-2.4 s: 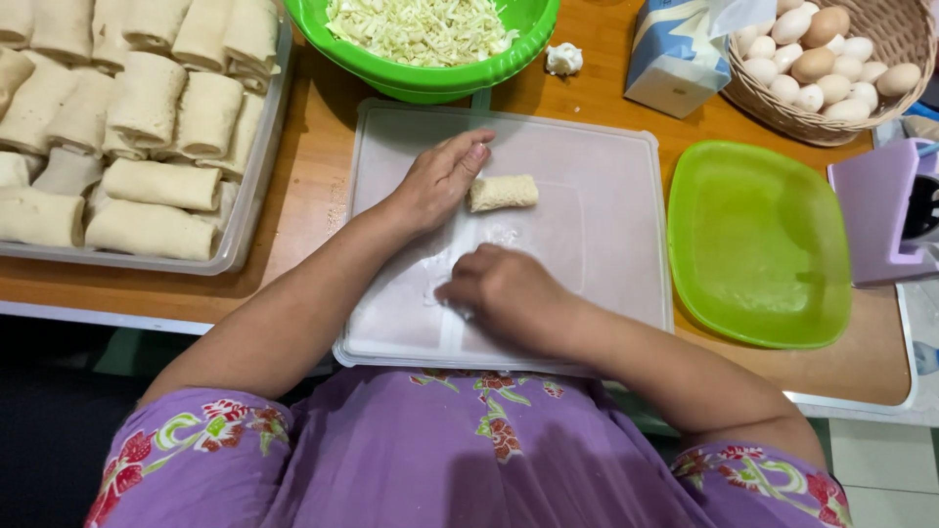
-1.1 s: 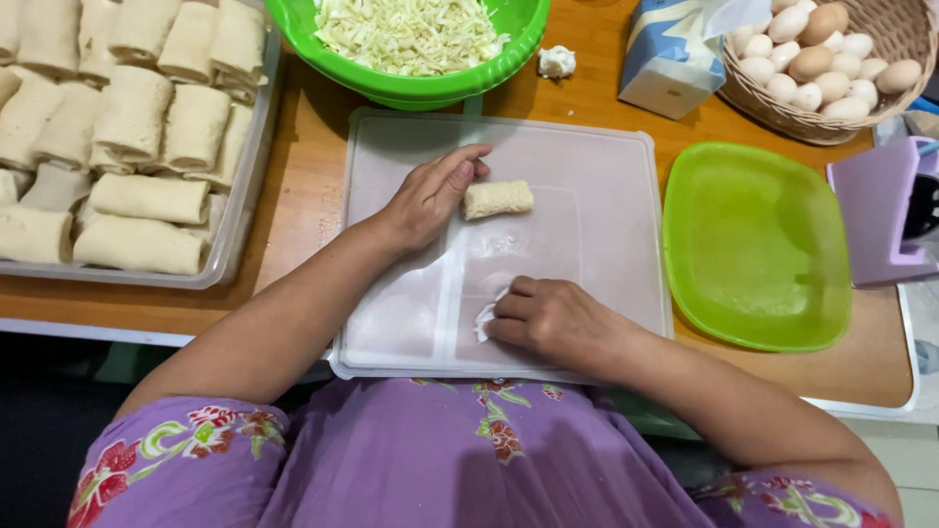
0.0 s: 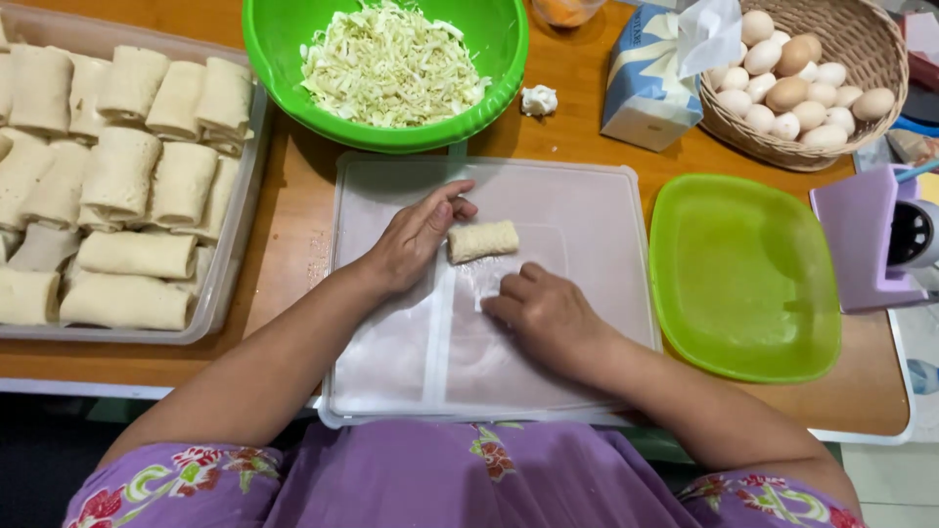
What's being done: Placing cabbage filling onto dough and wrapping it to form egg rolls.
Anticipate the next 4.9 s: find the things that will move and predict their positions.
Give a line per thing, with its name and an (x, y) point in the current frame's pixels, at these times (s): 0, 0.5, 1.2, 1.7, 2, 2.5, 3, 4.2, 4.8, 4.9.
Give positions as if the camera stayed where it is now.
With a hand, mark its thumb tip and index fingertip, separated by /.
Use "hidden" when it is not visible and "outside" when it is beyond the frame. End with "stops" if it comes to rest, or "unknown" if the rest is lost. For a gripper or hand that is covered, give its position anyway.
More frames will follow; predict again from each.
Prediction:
crumpled white tissue: (486, 299) (562, 199) (533, 259) (489, 322) (479, 313) (590, 112) (567, 133) stops
left hand: (446, 206)/(468, 186) (447, 197)/(472, 185) (447, 198)/(468, 184) (444, 196)/(469, 183) (448, 201)/(470, 186) (447, 203)/(473, 190) (451, 210)/(473, 191) (473, 264)/(469, 246) (490, 274)/(475, 238) (489, 271)/(477, 240)
right hand: (505, 315)/(491, 304) (582, 211)/(564, 200) (549, 283)/(534, 271) (502, 347)/(489, 333) (497, 337)/(483, 325) (598, 119)/(601, 115) (588, 141)/(567, 117) (486, 271)/(490, 233) (487, 269)/(492, 234) (487, 270)/(498, 225)

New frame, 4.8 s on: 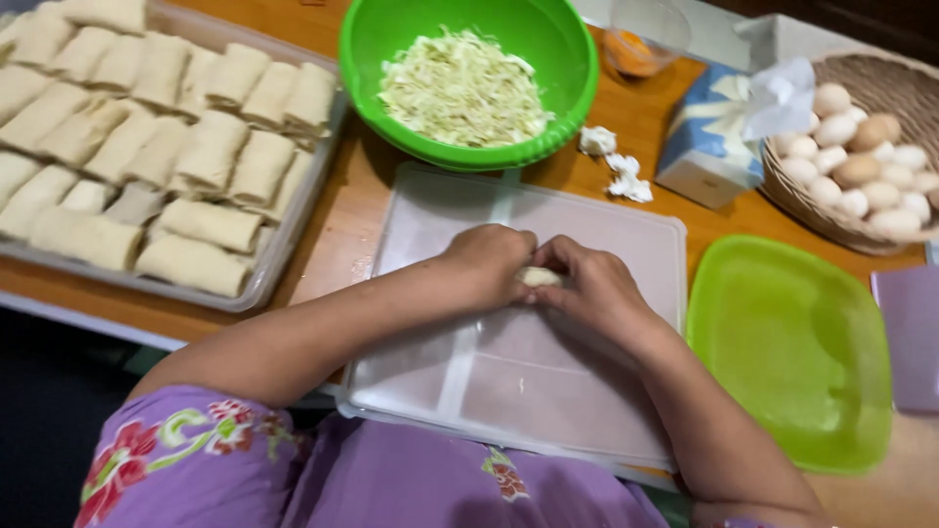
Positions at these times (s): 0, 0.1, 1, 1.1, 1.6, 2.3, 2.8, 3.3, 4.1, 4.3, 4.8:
pale dough roll with pitted surface: (538, 276) (540, 275) (381, 176) (288, 98) (170, 23) (194, 45) (195, 46) (191, 45) (215, 80) stops
smooth pale dough roll: (310, 97) (310, 97) (310, 97) (310, 97) (310, 97) (310, 97) (310, 97) (310, 97) (336, 62) (340, 59) (380, 105)
left hand: (534, 300)/(523, 264) (533, 297)/(525, 266) (382, 174)/(406, 156) (283, 93)/(304, 94) (183, 15)/(177, 24) (208, 48)/(195, 45) (213, 51)/(201, 52) (210, 54)/(180, 34) (345, 76)/(313, 67) (352, 86)/(327, 52) (353, 98)/(352, 67)
right hand: (532, 295)/(542, 262) (532, 296)/(549, 254) (608, 271)/(615, 230) (613, 270)/(621, 233) (610, 272)/(622, 238) (603, 284)/(610, 248) (602, 285)/(610, 248) (602, 286)/(610, 250) (610, 285)/(616, 249) (608, 288)/(615, 250) (619, 292)/(623, 257)

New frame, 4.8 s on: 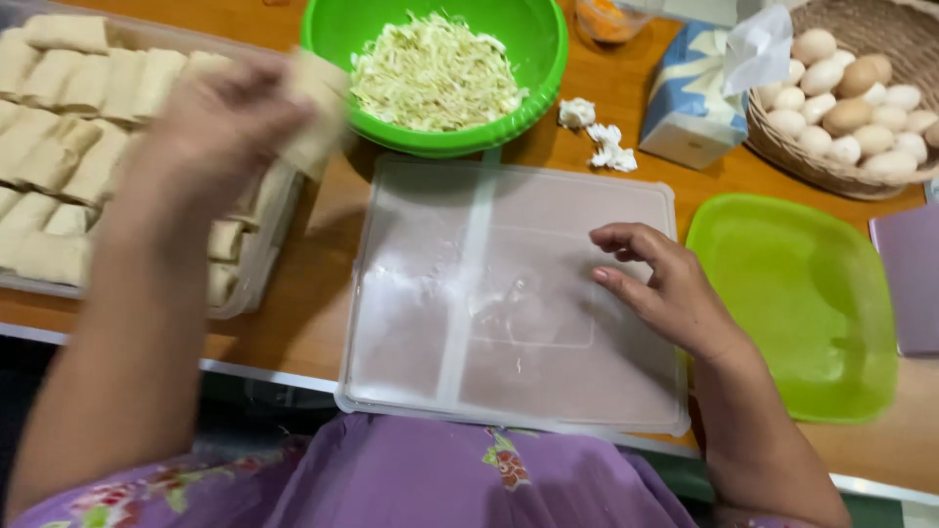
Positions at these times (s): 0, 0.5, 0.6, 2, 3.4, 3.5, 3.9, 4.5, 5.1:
smooth pale dough roll: (314, 111) (555, 253) (529, 257) (525, 291) (513, 305) stops
left hand: (304, 106)/(304, 74) (538, 275)/(552, 243) (532, 288)/(549, 267) (514, 276)/(523, 258) (491, 263)/(497, 242) (493, 260)/(497, 240) (501, 266)/(505, 241) (502, 271)/(514, 245) (507, 275)/(518, 242)
right hand: (598, 274)/(600, 238) (578, 255)/(577, 231) (581, 251)/(579, 228) (558, 290)/(555, 282) (536, 289)/(524, 275) (549, 271)/(542, 257) (536, 270)/(540, 258) (538, 277)/(536, 262) (537, 284)/(535, 269)

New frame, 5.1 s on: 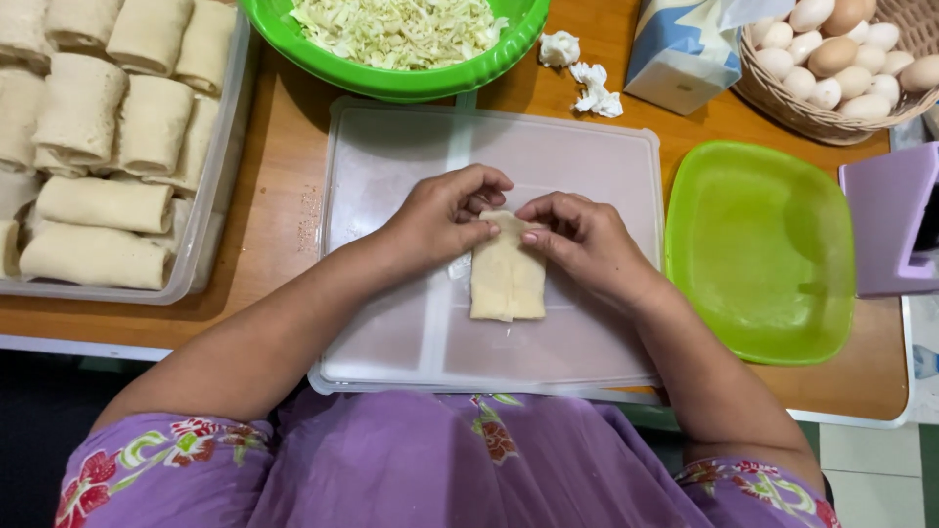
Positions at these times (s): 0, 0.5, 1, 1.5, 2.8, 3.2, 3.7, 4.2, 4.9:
left hand: (493, 227)/(506, 191) (482, 229)/(499, 199) (492, 239)/(508, 220) (495, 233)/(507, 205) (489, 250)/(499, 180) (484, 244)/(493, 173) (487, 284)/(492, 272) (491, 342)/(501, 305) (495, 298)/(512, 267)
right hand: (527, 237)/(524, 220) (532, 242)/(528, 229) (537, 234)/(534, 220) (519, 233)/(529, 210) (493, 233)/(516, 189) (480, 222)/(505, 176) (535, 235)/(555, 203) (522, 336)/(521, 296) (528, 305)/(537, 263)

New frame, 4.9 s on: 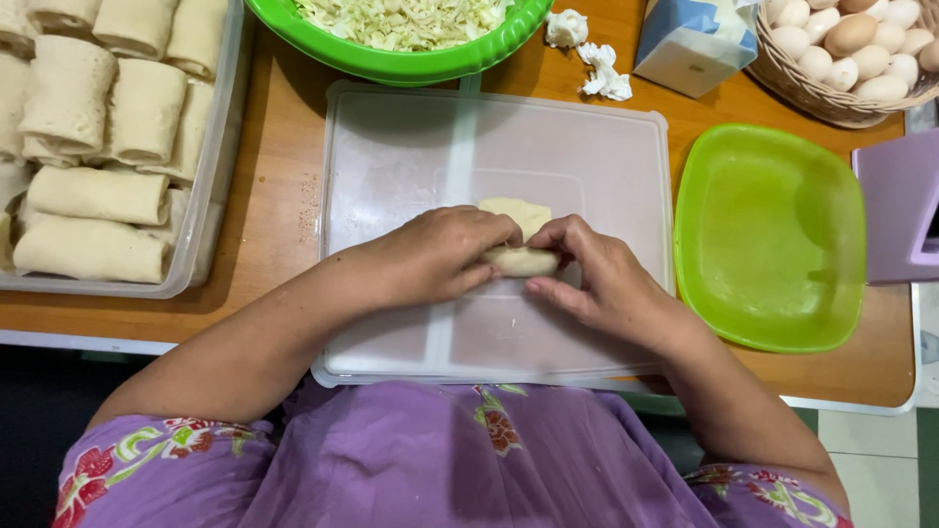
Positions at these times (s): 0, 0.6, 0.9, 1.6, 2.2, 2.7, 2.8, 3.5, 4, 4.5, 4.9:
smooth pale dough roll: (519, 249) (514, 241) (515, 239) (511, 223) (513, 216) (507, 214) (508, 213) (514, 205) (515, 217) (517, 215) (522, 214)
left hand: (496, 279)/(514, 247) (494, 270)/(506, 242) (495, 289)/(502, 255) (501, 227)/(503, 213) (497, 227)/(507, 199) (477, 265)/(510, 195) (479, 262)/(511, 196) (498, 227)/(502, 192) (492, 239)/(504, 204) (496, 230)/(507, 192) (501, 228)/(505, 192)
right hand: (530, 287)/(540, 243) (525, 284)/(528, 270) (531, 278)/(528, 265) (537, 228)/(539, 214) (526, 243)/(529, 210) (528, 231)/(527, 199) (528, 229)/(524, 198) (519, 223)/(525, 191) (523, 231)/(524, 203) (524, 231)/(526, 202) (530, 231)/(533, 197)

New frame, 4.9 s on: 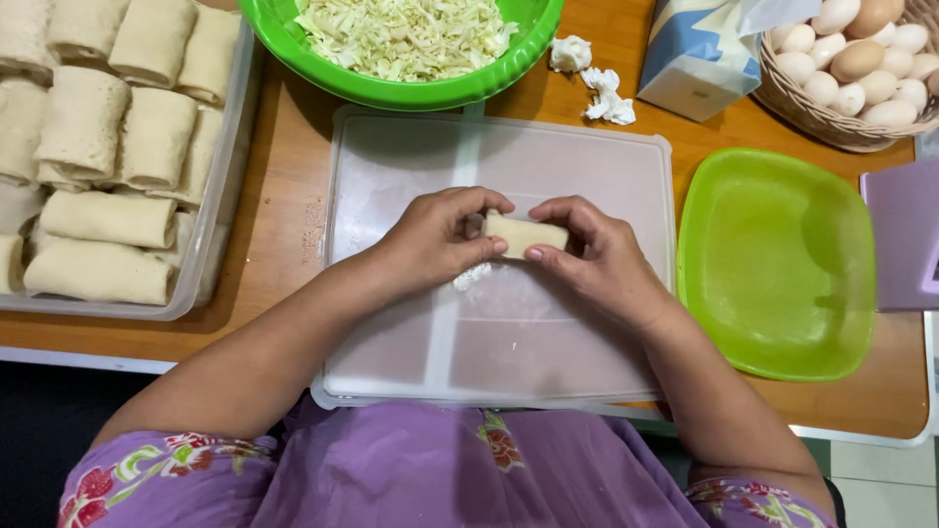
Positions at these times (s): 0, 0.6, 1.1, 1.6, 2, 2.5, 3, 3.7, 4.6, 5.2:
smooth pale dough roll: (525, 236) (513, 232) (512, 233) (510, 228) (511, 229) (520, 225) (527, 215) outside outside outside
left hand: (504, 249)/(509, 214) (482, 258)/(508, 227) (481, 253)/(500, 229) (490, 246)/(500, 223) (485, 231)/(499, 216) (496, 232)/(511, 217) (509, 230)/(508, 217) outside outside outside
right hand: (533, 252)/(536, 219) (526, 263)/(521, 221) (525, 263)/(517, 235) (527, 244)/(519, 220) (517, 248)/(523, 217) (531, 238)/(527, 221) (517, 246)/(537, 224) (547, 232)/(556, 208) stops

